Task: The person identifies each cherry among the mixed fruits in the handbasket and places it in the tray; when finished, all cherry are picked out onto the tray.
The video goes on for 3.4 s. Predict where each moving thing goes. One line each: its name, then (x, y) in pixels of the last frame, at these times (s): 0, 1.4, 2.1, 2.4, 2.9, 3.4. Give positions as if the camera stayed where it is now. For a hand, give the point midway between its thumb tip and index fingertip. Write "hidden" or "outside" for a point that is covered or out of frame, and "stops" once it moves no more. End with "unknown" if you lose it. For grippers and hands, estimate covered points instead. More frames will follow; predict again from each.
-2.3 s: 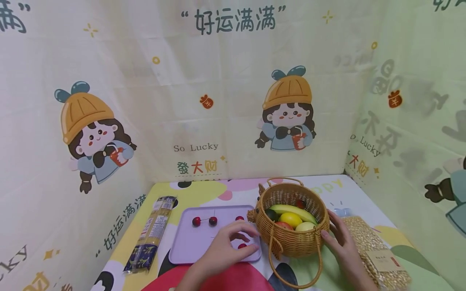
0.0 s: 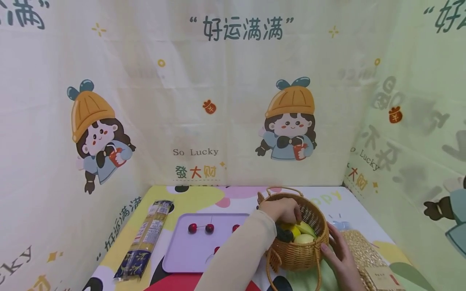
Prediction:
red cherry: hidden (289, 225) (220, 245) (198, 241) (194, 248) (192, 251)

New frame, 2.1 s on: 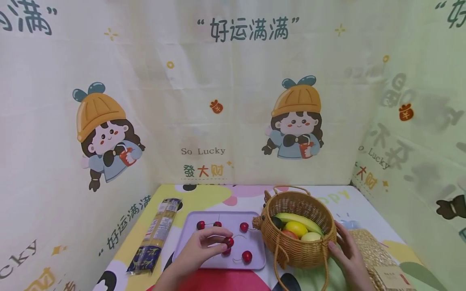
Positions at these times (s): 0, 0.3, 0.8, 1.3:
red cherry: (229, 241) (207, 237) (203, 244) (201, 248)
left hand: (229, 242) (208, 239) (205, 248) (204, 251)

